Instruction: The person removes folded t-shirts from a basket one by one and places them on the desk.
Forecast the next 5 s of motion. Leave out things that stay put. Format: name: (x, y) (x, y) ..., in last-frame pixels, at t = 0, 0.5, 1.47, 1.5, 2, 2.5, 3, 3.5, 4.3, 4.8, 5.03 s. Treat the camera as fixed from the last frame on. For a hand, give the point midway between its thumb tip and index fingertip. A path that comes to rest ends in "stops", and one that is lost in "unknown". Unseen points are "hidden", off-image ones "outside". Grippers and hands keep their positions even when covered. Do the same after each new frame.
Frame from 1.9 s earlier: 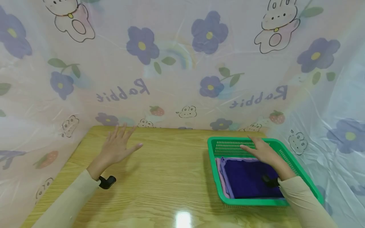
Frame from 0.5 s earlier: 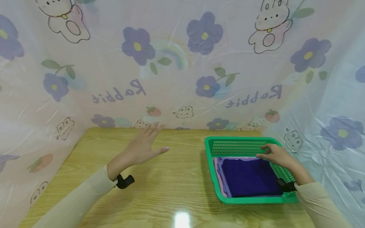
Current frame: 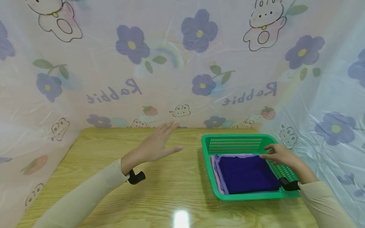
dark purple folded t-shirt: (247, 174) (247, 174) (247, 174) (247, 174) (247, 174) (248, 174) (248, 174) (249, 173) (252, 170) (254, 165) (254, 162)
right hand: (265, 153) (267, 155) (266, 160) (266, 160) (265, 163) (265, 166) (267, 166) (268, 166) (269, 159) (272, 154) (273, 152)

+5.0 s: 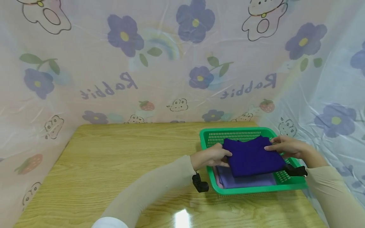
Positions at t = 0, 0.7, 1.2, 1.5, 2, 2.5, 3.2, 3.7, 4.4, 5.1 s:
dark purple folded t-shirt: (253, 156) (246, 148) (236, 142) (231, 139) (219, 133) (208, 129) (191, 124) (178, 123) (165, 123) (155, 127)
left hand: (231, 151) (225, 143) (213, 136) (210, 135) (199, 130) (187, 125) (171, 120) (159, 119) (146, 118) (137, 120)
right hand: (272, 146) (266, 137) (257, 130) (252, 128) (239, 123) (228, 119) (214, 117) (199, 116) (185, 117) (175, 120)

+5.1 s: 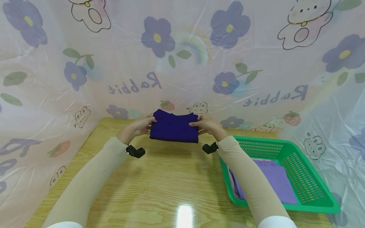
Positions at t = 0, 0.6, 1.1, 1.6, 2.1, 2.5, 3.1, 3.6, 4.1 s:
dark purple folded t-shirt: (175, 127) (168, 130) (167, 133) (166, 137) (166, 139) stops
left hand: (159, 120) (152, 124) (152, 126) (151, 128) (151, 130) (151, 131) (150, 134) (149, 136) (149, 131)
right hand: (196, 123) (189, 126) (187, 129) (186, 134) (186, 136) (185, 137) (185, 137) (184, 140) (190, 137)

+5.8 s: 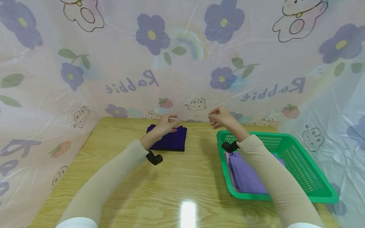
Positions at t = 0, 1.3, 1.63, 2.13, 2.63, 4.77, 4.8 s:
lavender folded t-shirt: (252, 174) (252, 174) (252, 174) (252, 174) (252, 174) (265, 174) (265, 173)
left hand: (181, 119) (220, 133) (229, 138) (237, 145) (245, 155) (247, 161) (247, 161)
right hand: (210, 116) (250, 124) (258, 128) (269, 139) unknown

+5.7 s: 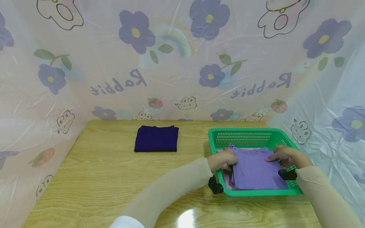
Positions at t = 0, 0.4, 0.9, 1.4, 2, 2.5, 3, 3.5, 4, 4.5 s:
left hand: (233, 157) (233, 156) (234, 153) (235, 153) (233, 152) stops

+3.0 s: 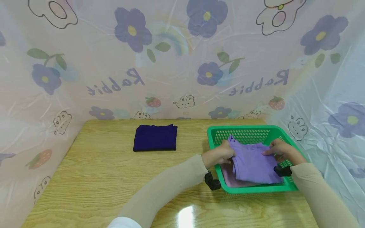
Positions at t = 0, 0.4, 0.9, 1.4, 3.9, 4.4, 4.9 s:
lavender folded t-shirt: (255, 163) (254, 164) (254, 164) (253, 164) (252, 160) (252, 155) (247, 148)
left hand: (231, 148) (230, 148) (230, 148) (230, 149) (229, 146) (227, 142) (225, 136)

